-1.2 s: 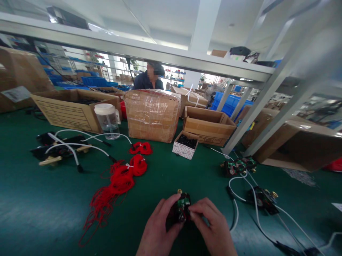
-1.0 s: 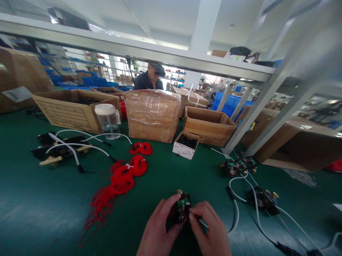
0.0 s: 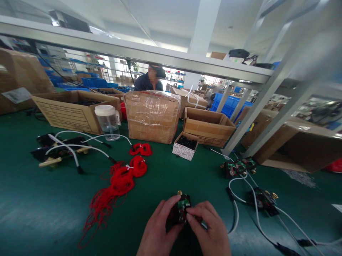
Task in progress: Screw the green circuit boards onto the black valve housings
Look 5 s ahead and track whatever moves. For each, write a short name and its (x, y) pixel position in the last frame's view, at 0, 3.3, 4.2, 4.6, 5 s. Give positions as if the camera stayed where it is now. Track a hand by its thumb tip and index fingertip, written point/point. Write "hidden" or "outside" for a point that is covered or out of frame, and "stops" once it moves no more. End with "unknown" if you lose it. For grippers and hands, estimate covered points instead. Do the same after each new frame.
black valve housing with green board and white cable: (183, 207) hidden (223, 170) stops
black valve housing with green board and white cable: (49, 156) (25, 165) (87, 227) (180, 198) (180, 209)
left hand: (176, 224)/(181, 199) (35, 166)/(20, 165) (86, 226)/(66, 221) (176, 208)/(185, 207) (177, 227)/(190, 221)

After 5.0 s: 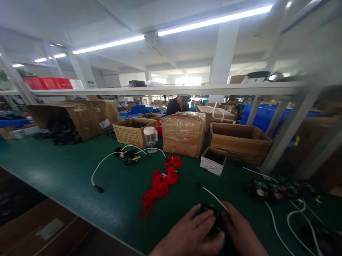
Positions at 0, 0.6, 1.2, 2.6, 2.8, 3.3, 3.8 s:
black valve housing with green board and white cable: (209, 218) (213, 213) stops
short thin red wire: hidden hidden hidden (205, 212) (206, 215) (214, 225) (217, 222)
left hand: (208, 235)/(220, 232) (211, 232)/(208, 199) (145, 221)/(144, 220) (200, 212)/(195, 215) (200, 209)/(198, 217) (214, 227)/(216, 230) (215, 219)/(214, 223)
right hand: (224, 213)/(217, 205) (231, 211)/(226, 197) (235, 214)/(238, 202) (213, 230)/(211, 229) (218, 226)/(217, 228) (225, 234)/(220, 234) (225, 229)/(223, 227)

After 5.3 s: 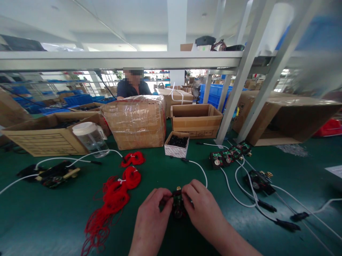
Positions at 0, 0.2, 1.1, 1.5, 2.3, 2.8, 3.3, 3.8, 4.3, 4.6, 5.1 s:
left hand: (169, 199)/(173, 199) (168, 202)/(172, 197) (171, 196)/(173, 195) (171, 195)/(173, 196) (172, 195)/(174, 198) (170, 195)/(173, 195) (171, 198)/(172, 195) (170, 200)/(173, 195) (171, 202)/(173, 195) (172, 209)/(172, 195) (173, 217)/(171, 195)
right hand: (186, 194)/(182, 198) (186, 194)/(182, 197) (183, 193)/(180, 198) (190, 197)/(184, 192) (185, 193)/(182, 193) (183, 191)/(182, 193) (183, 194)/(182, 192) (178, 193)/(179, 193) (185, 195)/(182, 192) (189, 200)/(181, 192) (192, 216)/(181, 191)

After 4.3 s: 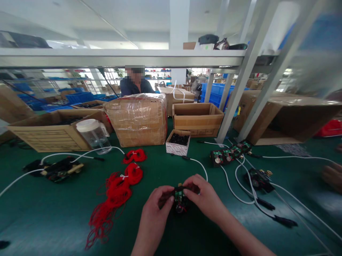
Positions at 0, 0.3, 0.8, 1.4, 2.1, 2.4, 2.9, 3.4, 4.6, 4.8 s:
small black fastener: hidden hidden hidden hidden hidden hidden (181, 136) (194, 194) (190, 200) (189, 201)
left hand: (172, 198)/(174, 191) (173, 204)/(173, 191) (174, 212)/(172, 191) (177, 213)/(173, 191) unknown
right hand: (186, 191)/(183, 189) (190, 196)/(182, 188) (192, 212)/(182, 188) (192, 212)/(182, 188) (173, 140)/(174, 137) (173, 142)/(174, 139) (182, 138)/(181, 137) (196, 202)/(194, 193) (191, 203)/(190, 200) (191, 205)/(189, 204)

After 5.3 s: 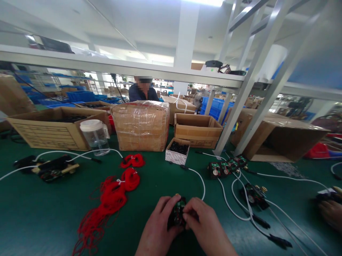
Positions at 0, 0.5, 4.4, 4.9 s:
black valve housing with green board and white cable: (55, 170) (55, 170) (40, 182) hidden
left hand: (175, 226)/(181, 198) (174, 224)/(182, 198) (40, 187)/(33, 184) unknown

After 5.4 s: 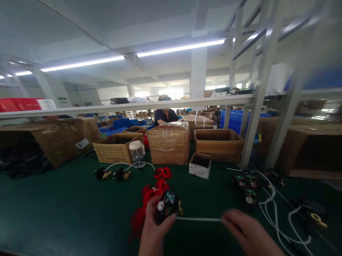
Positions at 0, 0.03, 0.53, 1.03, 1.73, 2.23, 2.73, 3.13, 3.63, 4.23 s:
black valve housing with green board and white cable: (168, 206) (173, 206) (194, 218) (199, 223) (202, 218) stops
short thin red wire: hidden hidden hidden hidden hidden hidden hidden (138, 197) (157, 191) (194, 202)
left hand: (173, 213)/(161, 197) (179, 214)/(167, 197) (198, 227)/(184, 204) (198, 234)/(191, 210) (198, 234)/(198, 206) (177, 234)/(175, 214) (136, 229)/(142, 231) (136, 197)/(135, 198) (156, 190)/(155, 192) (196, 204)/(194, 202)

